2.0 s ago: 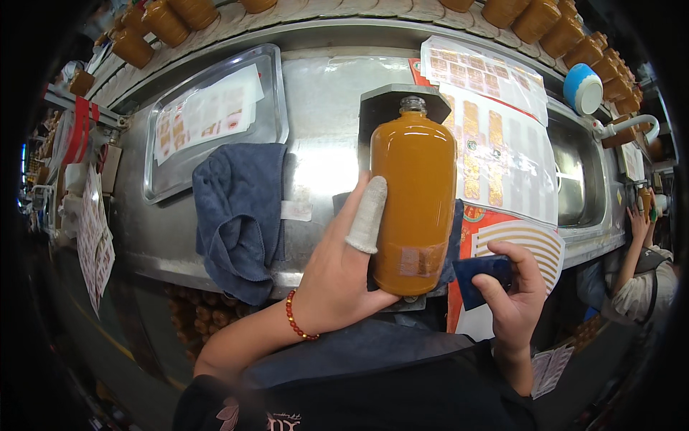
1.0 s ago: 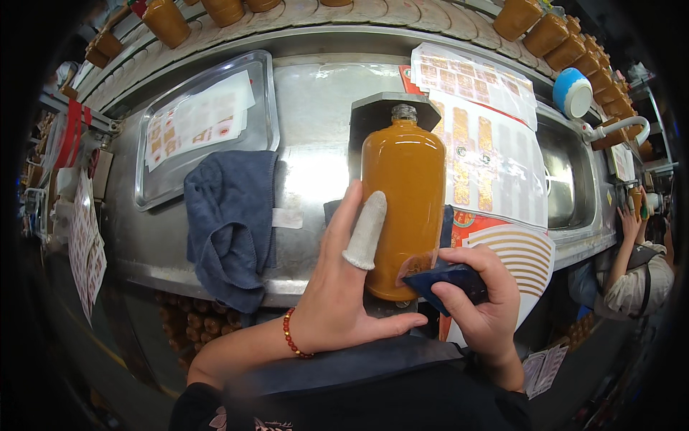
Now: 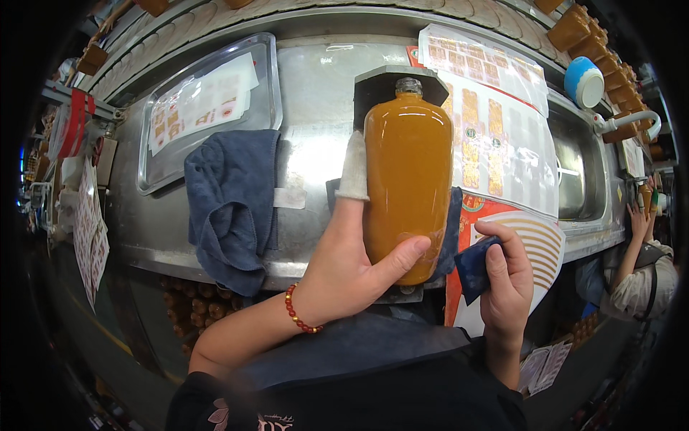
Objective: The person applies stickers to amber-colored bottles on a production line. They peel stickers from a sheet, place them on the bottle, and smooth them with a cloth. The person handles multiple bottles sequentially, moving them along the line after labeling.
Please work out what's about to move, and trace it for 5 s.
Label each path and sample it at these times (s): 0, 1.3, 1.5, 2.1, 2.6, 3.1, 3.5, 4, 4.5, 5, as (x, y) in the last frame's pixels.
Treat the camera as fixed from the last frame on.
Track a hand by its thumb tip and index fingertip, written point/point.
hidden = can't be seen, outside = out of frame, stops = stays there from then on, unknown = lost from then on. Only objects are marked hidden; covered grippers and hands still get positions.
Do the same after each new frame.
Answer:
amber bottle with decals: (408, 187) (417, 188) (418, 187) (427, 184) (425, 183) (416, 187) (420, 185) (421, 181) (417, 186) (416, 188)
blue plastic squeegee card: (477, 266) (478, 265) (467, 254) (430, 280) (437, 262) (478, 233) (443, 256) (417, 290) (456, 241) (458, 258)
left hand: (424, 244)/(372, 150) (415, 249)/(369, 152) (416, 252)/(369, 153) (426, 284)/(402, 165) (421, 282)/(404, 173) (399, 291)/(372, 154) (407, 267)/(404, 173) (410, 274)/(385, 160) (409, 271)/(383, 158) (402, 275)/(371, 160)
right hand: (490, 245)/(479, 222) (470, 265)/(482, 225) (461, 257)/(472, 231) (456, 287)/(438, 260) (456, 287)/(431, 268) (476, 251)/(465, 227) (458, 282)/(445, 268) (449, 295)/(422, 273) (463, 267)/(442, 234) (458, 284)/(443, 265)

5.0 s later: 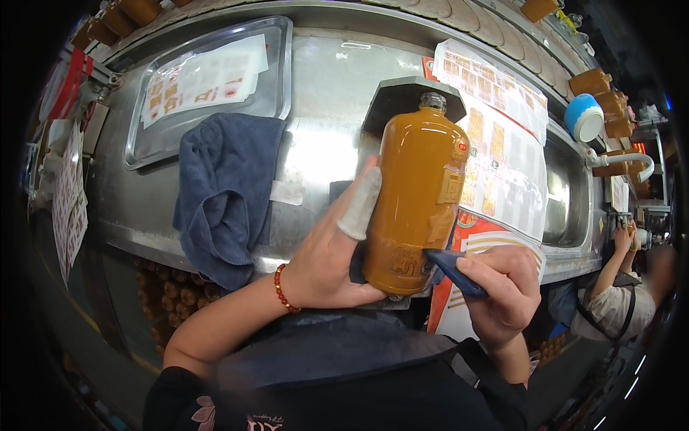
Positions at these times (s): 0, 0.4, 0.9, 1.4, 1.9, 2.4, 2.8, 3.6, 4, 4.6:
amber bottle with decals: (417, 198) (414, 196) (410, 197) (407, 196) (407, 196) (407, 196) (407, 196) (417, 201) (426, 199) (435, 196)
blue plastic squeegee card: (455, 273) (438, 288) (432, 310) (467, 265) (519, 273) (507, 291) (489, 287) (439, 288) (441, 282) (426, 282)
blue-gray cloth with white tag: (227, 195) (227, 195) (227, 195) (227, 195) (436, 192) (412, 201) (301, 178) (248, 181) stops
left hand: (394, 282)/(385, 167) (390, 280)/(382, 169) (385, 279)/(381, 170) (273, 242)/(260, 183) (416, 301)/(414, 270) (407, 299)/(412, 277) (270, 193)/(258, 151) (407, 285)/(382, 168) (409, 279)/(396, 180) (407, 286)/(412, 199)
right hand: (452, 297)/(443, 278) (451, 296)/(444, 277) (441, 327)/(431, 308) (456, 266)/(466, 257) (516, 275)/(525, 263) (512, 288)/(519, 280) (473, 289)/(493, 274) (449, 307)/(445, 278) (444, 311)/(424, 283) (441, 307)/(419, 282)

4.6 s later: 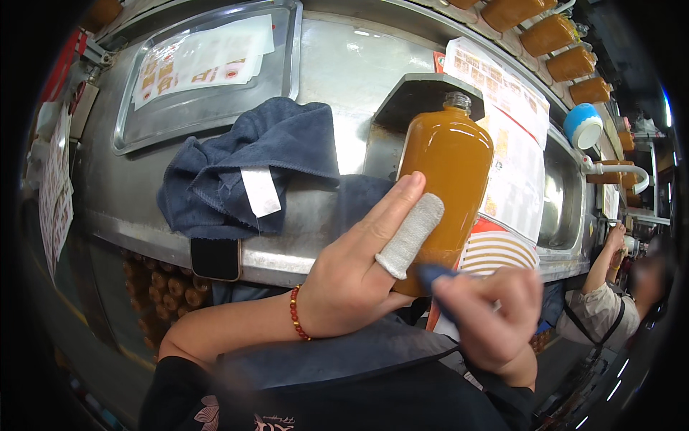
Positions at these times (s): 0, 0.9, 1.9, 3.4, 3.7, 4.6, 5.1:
amber bottle with decals: (442, 194) (445, 193) (411, 195) (405, 193) (406, 193) (383, 185) (401, 184)
blue plastic squeegee card: (437, 282) (439, 264) (471, 253) (455, 262) (495, 227) (524, 314) (502, 327)
left hand: (414, 284)/(430, 199) (409, 272)/(423, 193) (408, 276)/(412, 186) (378, 274)/(387, 180) (384, 273)/(393, 178) (371, 265)/(363, 171) (372, 265)/(391, 171)
right hand: (449, 306)/(434, 283) (460, 290)/(446, 260) (462, 248)/(472, 238) (453, 259)/(467, 246) (476, 237)/(485, 229) (541, 303)/(530, 301) (508, 302)/(507, 304)

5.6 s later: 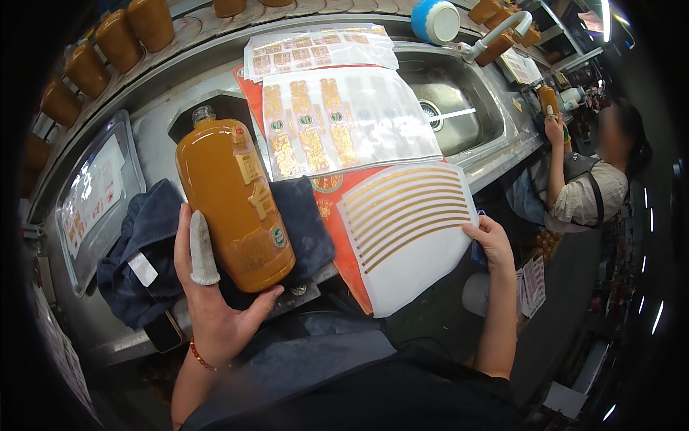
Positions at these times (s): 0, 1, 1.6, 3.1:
blue plastic squeegee card: (479, 252) (455, 276) (458, 273) hidden
curved gold strip decal: (411, 237) (411, 237) (412, 238) (413, 341)
left hand: (267, 286)/(199, 213) (267, 289)/(203, 220) (263, 288)/(199, 222) (349, 373)/(369, 318)
right hand: (466, 223)/(464, 223) (451, 244)/(460, 226) (462, 239)/(468, 224) (454, 328)/(453, 318)

